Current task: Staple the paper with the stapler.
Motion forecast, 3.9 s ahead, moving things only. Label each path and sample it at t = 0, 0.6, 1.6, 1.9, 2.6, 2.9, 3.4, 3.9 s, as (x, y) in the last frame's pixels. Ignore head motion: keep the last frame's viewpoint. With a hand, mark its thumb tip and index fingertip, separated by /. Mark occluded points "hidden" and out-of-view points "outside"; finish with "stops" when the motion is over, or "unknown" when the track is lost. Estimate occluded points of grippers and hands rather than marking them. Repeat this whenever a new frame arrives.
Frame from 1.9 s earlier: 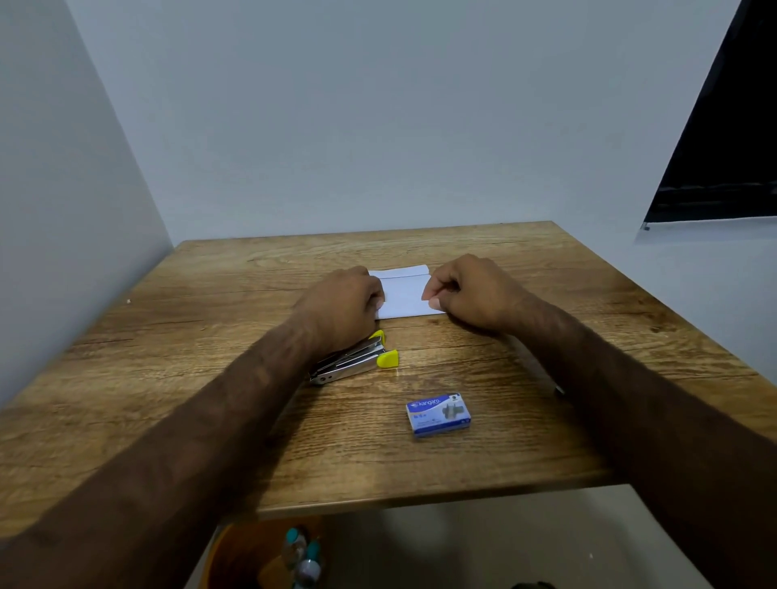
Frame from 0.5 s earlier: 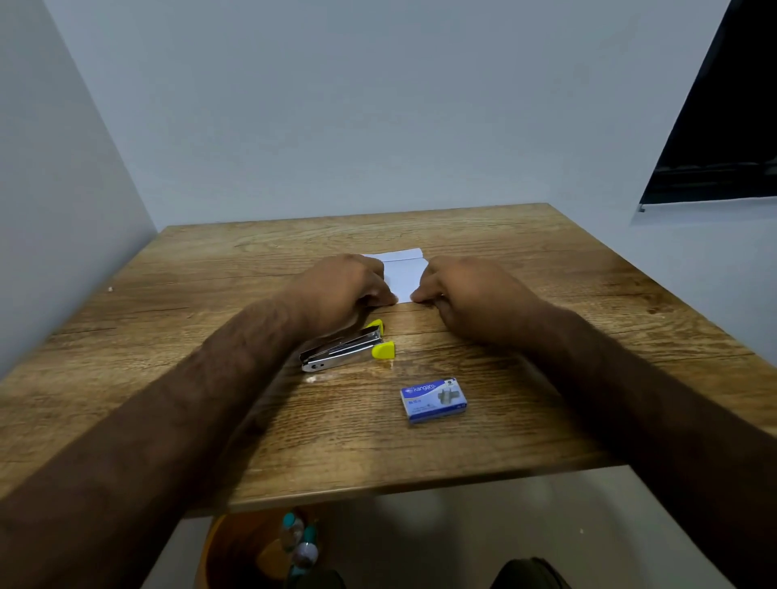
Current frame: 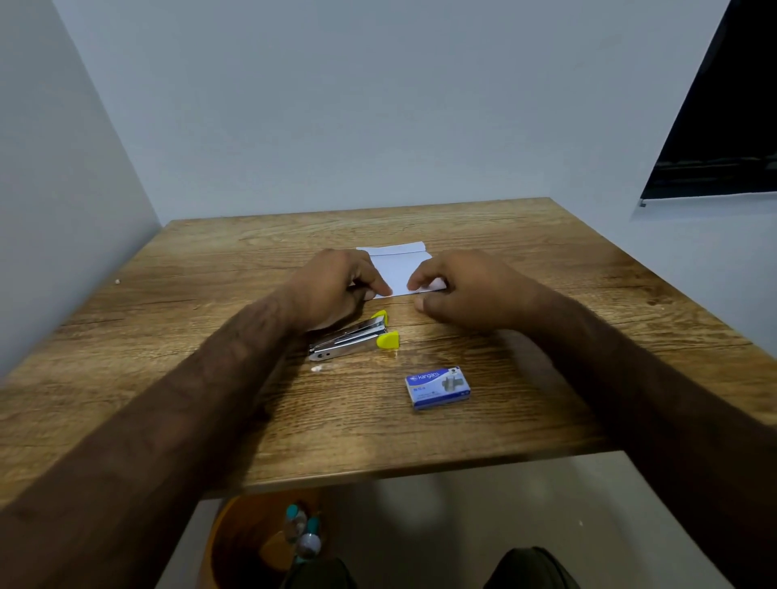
folded white paper: (397, 268) (398, 264) (403, 259) (404, 259) (416, 261) (412, 256) (393, 255) (378, 243)
metal stapler with yellow tips: (354, 339) (354, 339) (469, 266) (456, 266) (441, 263) (442, 256) (445, 249) (431, 246)
left hand: (369, 291)/(388, 291) (364, 293)/(386, 297) (404, 277)/(392, 287) (401, 271)/(384, 281) (410, 268)/(391, 276) (408, 262)/(391, 267) (351, 212)/(337, 225) (389, 226)/(405, 254)
right hand: (419, 299)/(408, 290) (376, 362)/(366, 321) (443, 251)/(445, 252) (434, 282)/(439, 248) (420, 278)/(433, 250) (420, 267)/(426, 237) (431, 255)/(431, 229) (424, 254)/(422, 216)

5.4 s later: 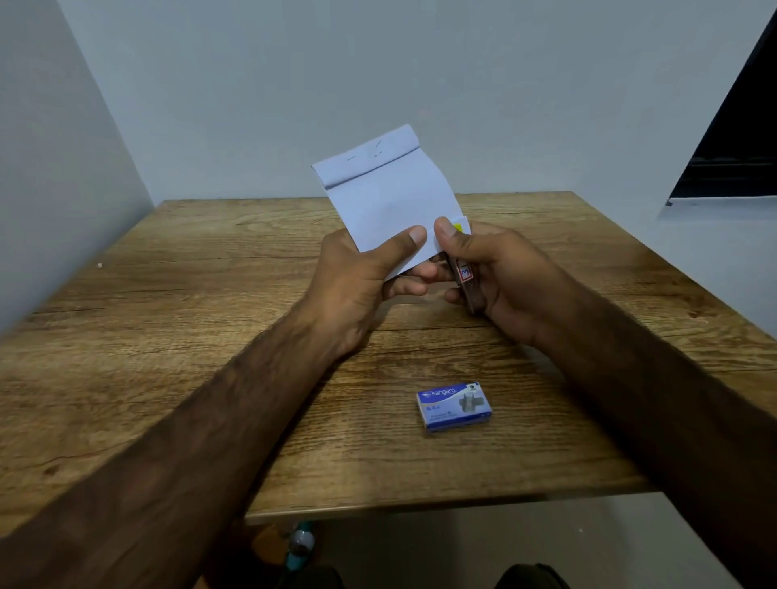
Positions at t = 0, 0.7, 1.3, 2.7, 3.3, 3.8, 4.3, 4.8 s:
folded white paper: (388, 202) (398, 201) (357, 182) (393, 218) (499, 267) (573, 250) (563, 212) (554, 202)
metal stapler with yellow tips: (465, 270) (473, 271) (454, 284) (405, 353) stops
left hand: (419, 232)/(420, 224) (426, 238)/(426, 230) (389, 211)/(387, 206) (418, 237)/(417, 233) (489, 256)/(479, 266) (587, 282)/(556, 293) (570, 241)/(557, 234) (553, 233)/(554, 216)
right hand: (432, 223)/(423, 239) (438, 231)/(436, 244) (413, 284)/(415, 271) (453, 265)/(438, 250) (530, 286)/(512, 279) (586, 285)/(579, 287) (574, 236)/(563, 229) (570, 224)/(564, 206)

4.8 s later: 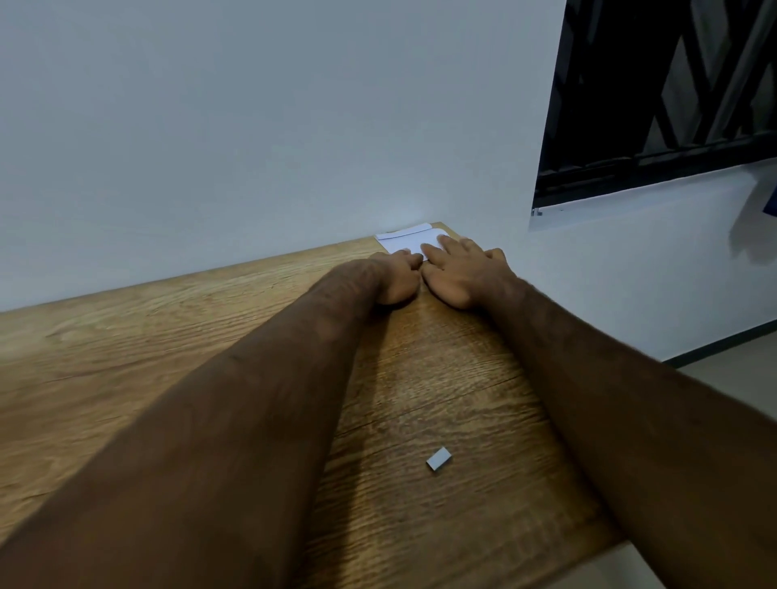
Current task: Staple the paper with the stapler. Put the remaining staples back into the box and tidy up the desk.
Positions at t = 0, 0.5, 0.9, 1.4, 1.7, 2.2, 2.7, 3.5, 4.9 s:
metal stapler with yellow tips: (243, 466) (243, 466) (243, 466) (243, 466) (231, 462) (152, 491) (54, 516) stops
blue staple box: (258, 553) (258, 553) (258, 553) (258, 553) (258, 553) (258, 553) (261, 545) (289, 530) (312, 531)
small strip of staples: (438, 458) (438, 458) (438, 458) (438, 458) (438, 458) (438, 458) hidden hidden (309, 497)
left hand: (414, 273)/(417, 253) (378, 302)/(378, 259) (327, 345)/(322, 318) (197, 498)/(238, 429) (175, 539)/(218, 468) (113, 563)/(151, 496) outside/(210, 558) outside/(238, 541) outside/(224, 517)
right hand: (427, 262)/(424, 241) (421, 254)/(427, 226) (421, 289)/(410, 260) (410, 423)/(387, 395) (440, 474)/(399, 424) (433, 466)/(402, 439) outside/(253, 508) (316, 549)/(293, 515) (303, 536)/(304, 488)

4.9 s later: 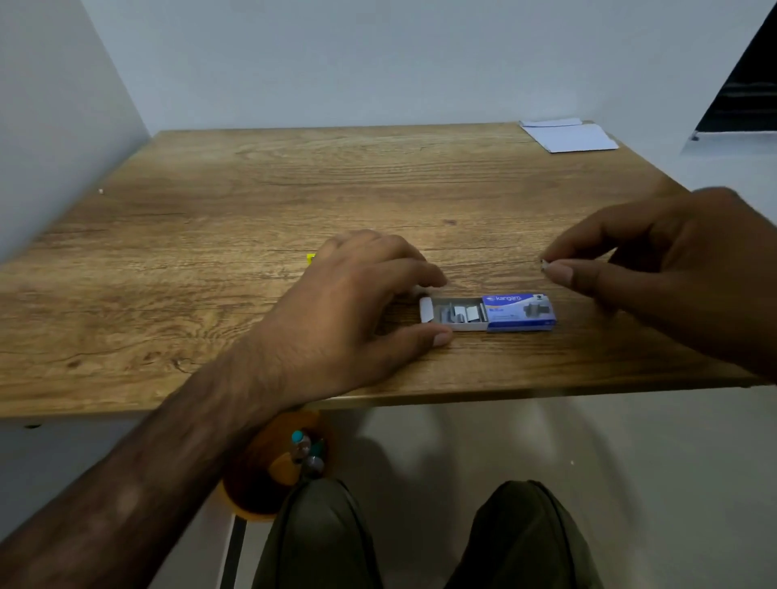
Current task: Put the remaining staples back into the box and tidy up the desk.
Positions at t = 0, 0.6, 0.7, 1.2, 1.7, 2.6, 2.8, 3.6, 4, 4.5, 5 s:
metal stapler with yellow tips: (311, 257) (311, 257) (311, 257) hidden hidden hidden hidden (359, 273) (350, 281) (358, 280) (381, 231)
blue staple box: (498, 312) (460, 316) (452, 318) (457, 313) (492, 311) (461, 318) (457, 317) (433, 282) (353, 254) (360, 261) (385, 215)
left hand: (451, 330)/(441, 281) (442, 330)/(442, 251) (440, 331)/(441, 250) (439, 330)/(441, 241) (441, 326)/(437, 296) (446, 327)/(439, 292) (445, 330)/(438, 293) (333, 294)/(315, 227) (333, 299)/(321, 231) (335, 292)/(341, 251) (366, 235)/(370, 210)
right hand: (560, 271)/(538, 258) (448, 298)/(423, 292) (440, 303)/(419, 299) (441, 312)/(419, 291) (549, 299)/(522, 269) (483, 335)/(459, 302) (481, 336)/(455, 302) (454, 290)/(432, 272) (362, 258)/(363, 240) (382, 284)/(362, 243) (407, 229)/(393, 212)

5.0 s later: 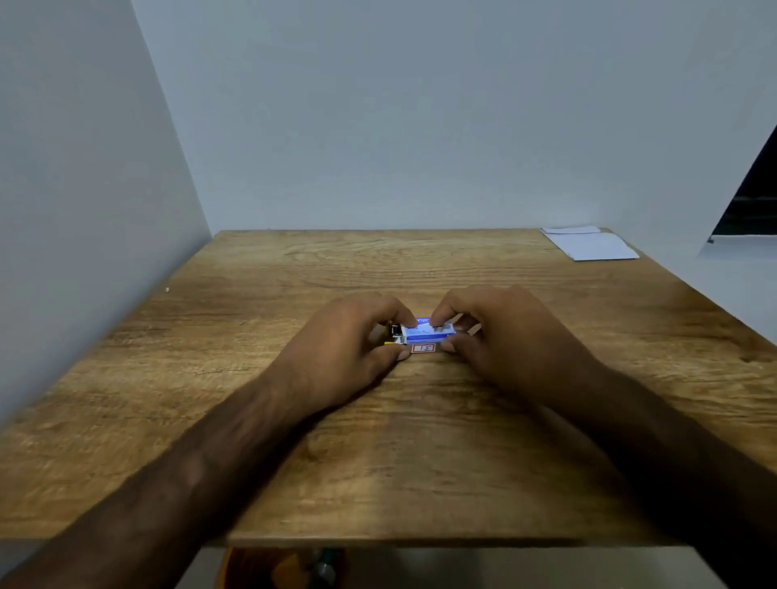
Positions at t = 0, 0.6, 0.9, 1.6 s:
metal stapler with yellow tips: (421, 344) (411, 256) (407, 238) (409, 235)
blue staple box: (426, 330) (414, 247) (409, 230) (411, 225)
left hand: (408, 349)/(412, 324) (399, 258)/(403, 246) (395, 240)/(400, 229) (393, 247)/(393, 217)
right hand: (447, 343)/(433, 327) (427, 257)/(418, 247) (420, 240)/(412, 229) (430, 248)/(421, 219)

